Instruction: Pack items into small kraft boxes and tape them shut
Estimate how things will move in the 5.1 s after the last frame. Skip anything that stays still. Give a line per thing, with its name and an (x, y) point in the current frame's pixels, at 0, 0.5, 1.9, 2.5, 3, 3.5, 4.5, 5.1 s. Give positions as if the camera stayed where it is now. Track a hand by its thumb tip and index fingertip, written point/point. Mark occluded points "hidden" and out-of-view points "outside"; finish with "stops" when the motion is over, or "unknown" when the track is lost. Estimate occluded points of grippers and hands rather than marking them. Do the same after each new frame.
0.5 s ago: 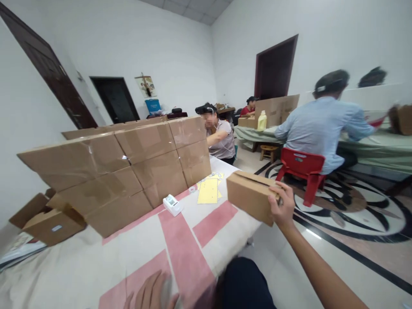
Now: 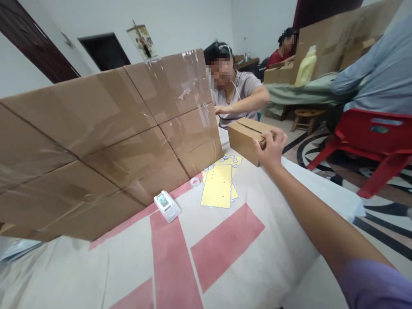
kraft box with flaps and a small white label: (16, 230) (16, 230) (20, 226) outside outside outside hidden hidden
white and brown Super Meal pouch: (19, 249) (19, 249) (9, 236) outside (82, 304) (79, 291) hidden hidden
right hand: (255, 141)/(260, 138) (250, 156)/(254, 144) (45, 236)/(52, 214) outside outside outside unknown

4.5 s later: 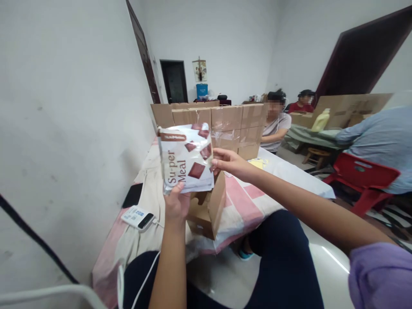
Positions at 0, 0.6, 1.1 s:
kraft box with flaps and a small white label: (207, 209) (198, 202) (237, 204)
white and brown Super Meal pouch: (187, 159) (195, 167) (216, 186)
left hand: (184, 180)/(177, 162) (218, 204)/(214, 199) (220, 226)/(231, 217)
right hand: (211, 164)/(203, 158) (214, 161)/(209, 161) (227, 174)/(223, 177)

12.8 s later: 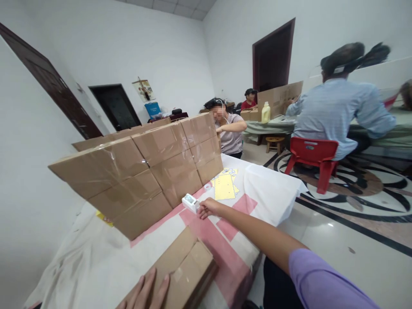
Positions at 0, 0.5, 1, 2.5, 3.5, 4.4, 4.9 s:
kraft box with flaps and a small white label: hidden hidden (175, 278) (169, 284) (166, 285) (168, 287) (168, 297)
strip of clear tape: hidden hidden hidden hidden (198, 204) (196, 207) (187, 241)
right hand: (200, 206)/(201, 208) (204, 209)/(203, 213) (207, 197)/(210, 202) (197, 205)/(197, 207) (196, 200)/(195, 202) (190, 204)/(194, 206) (180, 261)/(178, 239)

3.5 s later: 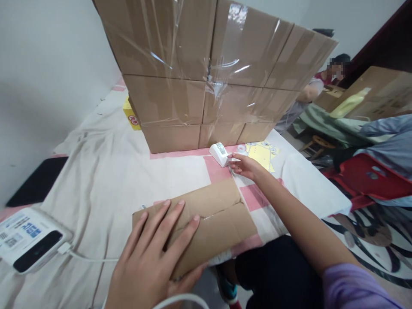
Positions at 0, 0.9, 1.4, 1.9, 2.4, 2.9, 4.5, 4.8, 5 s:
kraft box with flaps and a small white label: (198, 223) (201, 228) (203, 239) (193, 239) (201, 224) (190, 222) hidden hidden hidden
strip of clear tape: (230, 160) (234, 163) (245, 205) (236, 200) (221, 198) stops
left hand: (200, 254)/(198, 219) (208, 255)/(203, 221) (212, 271)/(210, 232) (213, 266)/(210, 228) (211, 258)/(205, 222) (206, 251)/(202, 218) unknown
right hand: (232, 155)/(230, 157) (232, 157)/(234, 161) (247, 226)/(231, 191) (233, 215)/(237, 186) (247, 238)/(251, 202) (244, 227)/(223, 195) (275, 151)/(273, 151) (276, 150)/(273, 152) (279, 151)/(276, 151)

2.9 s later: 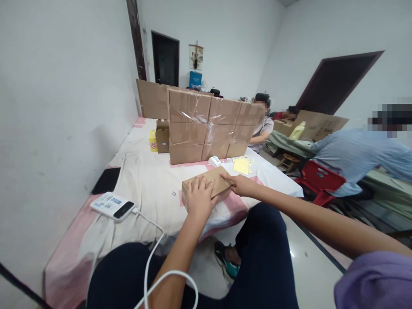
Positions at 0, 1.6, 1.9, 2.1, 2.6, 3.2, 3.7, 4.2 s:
kraft box with flaps and a small white label: (207, 187) hidden hidden hidden hidden (213, 184) stops
small white sticker label: hidden (251, 159) (251, 159) (251, 159) (249, 158) (239, 172) (230, 180) (231, 176)
right hand: (233, 186)/(222, 174) (252, 161)/(251, 161) (252, 160)/(251, 161) (254, 160)/(253, 161) (252, 159)/(251, 161) (243, 173)/(239, 174) (234, 181)/(228, 179) (234, 186)/(231, 183)

